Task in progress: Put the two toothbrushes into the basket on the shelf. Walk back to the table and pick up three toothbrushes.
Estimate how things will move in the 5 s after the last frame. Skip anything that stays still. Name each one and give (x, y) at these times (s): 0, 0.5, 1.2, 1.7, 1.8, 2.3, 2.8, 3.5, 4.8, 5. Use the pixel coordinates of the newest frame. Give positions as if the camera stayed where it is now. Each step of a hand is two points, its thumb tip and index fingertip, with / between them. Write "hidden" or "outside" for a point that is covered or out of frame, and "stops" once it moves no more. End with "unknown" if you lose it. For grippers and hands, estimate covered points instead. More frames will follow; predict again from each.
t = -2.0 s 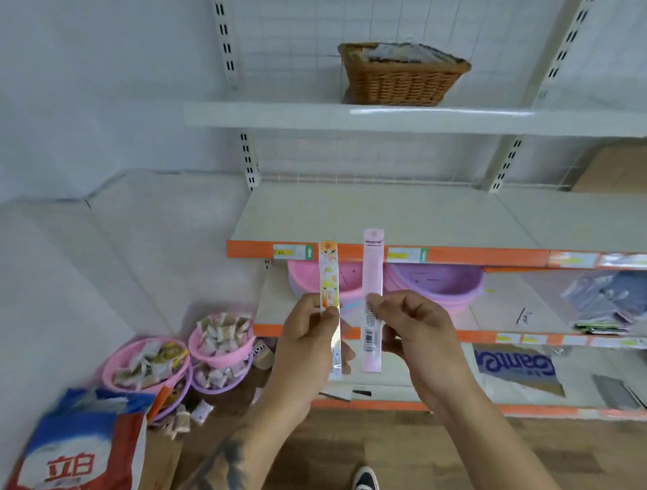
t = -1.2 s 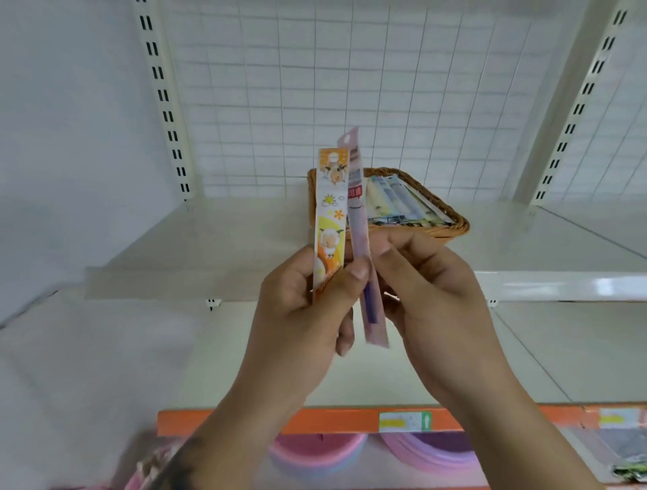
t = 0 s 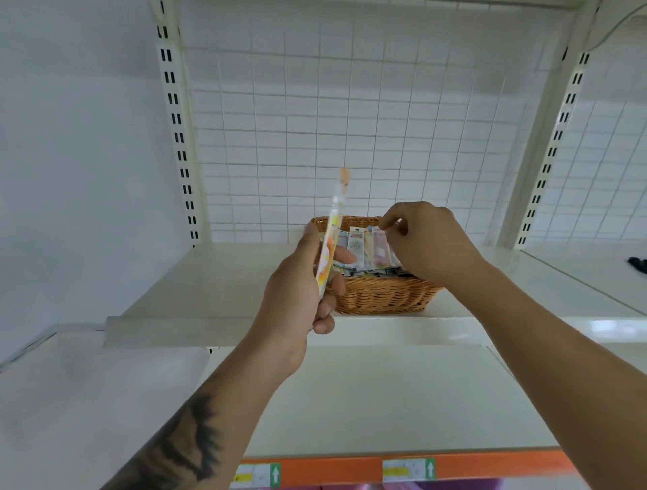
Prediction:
orange and white cartoon toothbrush pack: (331, 237) (343, 235) (386, 248) hidden hidden hidden hidden hidden hidden hidden
left hand: (315, 230)/(355, 264) (343, 250)/(363, 252) (298, 337)/(292, 315) (248, 455)/(242, 394) outside/(203, 489) unknown
right hand: (397, 225)/(380, 227) (359, 276)/(350, 266) (397, 245)/(388, 255) (330, 427)/(341, 373) outside/(316, 454) unknown

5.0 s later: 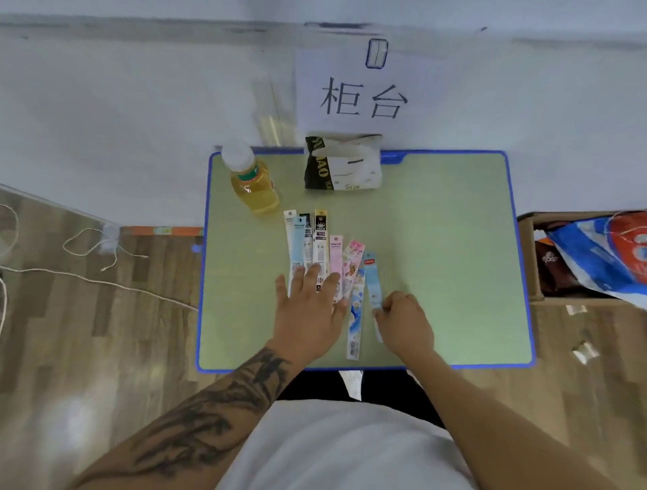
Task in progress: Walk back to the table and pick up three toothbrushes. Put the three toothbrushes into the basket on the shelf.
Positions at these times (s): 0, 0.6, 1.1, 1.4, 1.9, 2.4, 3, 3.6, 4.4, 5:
light blue toothbrush pack with red logo: (375, 295) (341, 298) (316, 310) (330, 310) (549, 427) outside outside outside hidden hidden
blue and white cartoon toothbrush pack: (356, 316) (356, 316) (359, 313) (378, 318) (613, 484) outside outside outside hidden hidden
left hand: (342, 297)/(332, 273) (340, 292)/(338, 305) (314, 303)/(314, 310) (330, 307)/(333, 305) (558, 434)/(570, 437) outside outside outside unknown
right hand: (378, 309)/(385, 311) (351, 311)/(355, 316) (361, 319)/(371, 324) (382, 333)/(387, 339) outside outside outside outside unknown

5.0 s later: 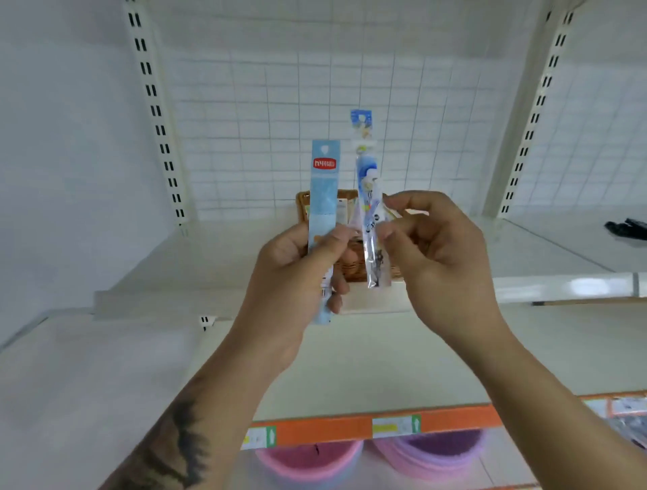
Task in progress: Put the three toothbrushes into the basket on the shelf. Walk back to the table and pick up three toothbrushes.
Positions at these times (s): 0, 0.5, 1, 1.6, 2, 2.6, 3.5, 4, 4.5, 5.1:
light blue toothbrush pack with red logo: (322, 230) (284, 243) (300, 239) (360, 173) (373, 216) (374, 219) hidden hidden hidden hidden
blue and white cartoon toothbrush pack: (368, 199) (355, 213) (355, 211) hidden hidden hidden hidden hidden hidden hidden
left hand: (345, 235)/(353, 243) (294, 232)/(307, 236) (299, 235)/(329, 241) (322, 228)/(332, 224) (298, 303)/(290, 282) (296, 344)/(288, 306) unknown
right hand: (385, 226)/(388, 208) (372, 210)/(361, 212) (326, 264)/(326, 267) (366, 202)/(368, 186) (381, 213)/(377, 215) (378, 269)/(390, 249) unknown

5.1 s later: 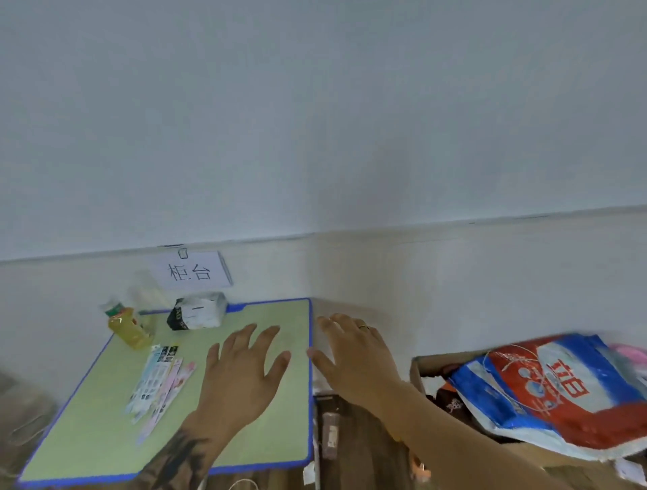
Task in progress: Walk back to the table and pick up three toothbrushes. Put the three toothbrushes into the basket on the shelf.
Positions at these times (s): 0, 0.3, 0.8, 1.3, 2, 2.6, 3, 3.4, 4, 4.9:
plain pink toothbrush pack: (165, 387) (165, 387) (165, 387) (165, 387) (142, 387) (129, 396) (141, 387) (131, 403) (157, 394) outside
pink giraffe toothbrush pack: (173, 392) (173, 392) (173, 392) (173, 392) (173, 392) (173, 400) (149, 389) (137, 408) (161, 403) outside
lavender toothbrush pack: hidden hidden hidden hidden hidden (130, 414) (143, 404) (155, 395) (186, 404) hidden
left hand: (285, 350)/(276, 324) (243, 351)/(233, 337) (183, 391)/(180, 377) (136, 407)/(142, 400) (145, 382)/(144, 392) (131, 392)/(135, 392) (141, 386)/(143, 393) (131, 404)/(141, 404) (155, 394)/(161, 397) outside
right hand: (309, 346)/(318, 315) (266, 349)/(271, 324) (202, 379)/(215, 363) (151, 401)/(166, 408) (128, 398)/(132, 403) (176, 399)/(173, 405) (139, 393)/(143, 396) (148, 399)/(151, 400) (180, 406)/(184, 412) unknown

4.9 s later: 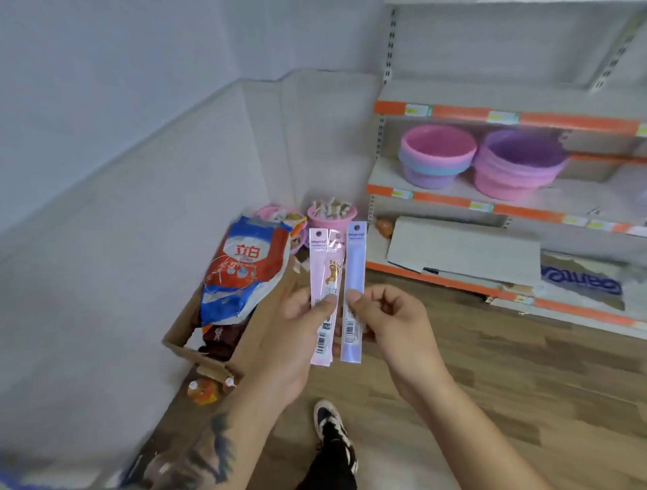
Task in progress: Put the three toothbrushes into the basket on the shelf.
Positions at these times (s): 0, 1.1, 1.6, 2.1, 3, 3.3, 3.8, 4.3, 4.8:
plain pink toothbrush pack: (319, 296) (470, 29) outside outside outside outside outside outside outside
pink giraffe toothbrush pack: (332, 293) (477, 31) outside outside outside outside outside hidden hidden
lavender toothbrush pack: (354, 292) (488, 18) outside outside hidden hidden hidden hidden hidden
left hand: (333, 298)/(340, 286) (482, 30)/(487, 34) outside outside outside outside outside outside outside
right hand: (350, 294)/(352, 310) (491, 15)/(491, 22) outside outside outside outside outside outside outside

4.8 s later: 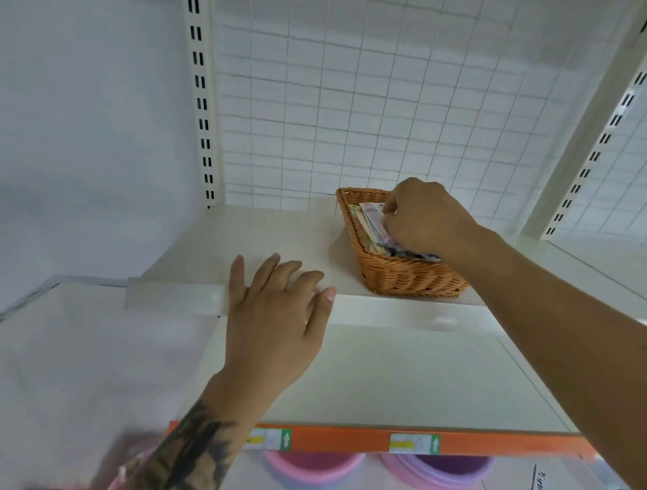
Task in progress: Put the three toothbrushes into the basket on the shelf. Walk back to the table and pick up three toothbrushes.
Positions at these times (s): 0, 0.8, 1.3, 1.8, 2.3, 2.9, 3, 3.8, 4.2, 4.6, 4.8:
right hand: (395, 221)/(390, 214) outside unknown

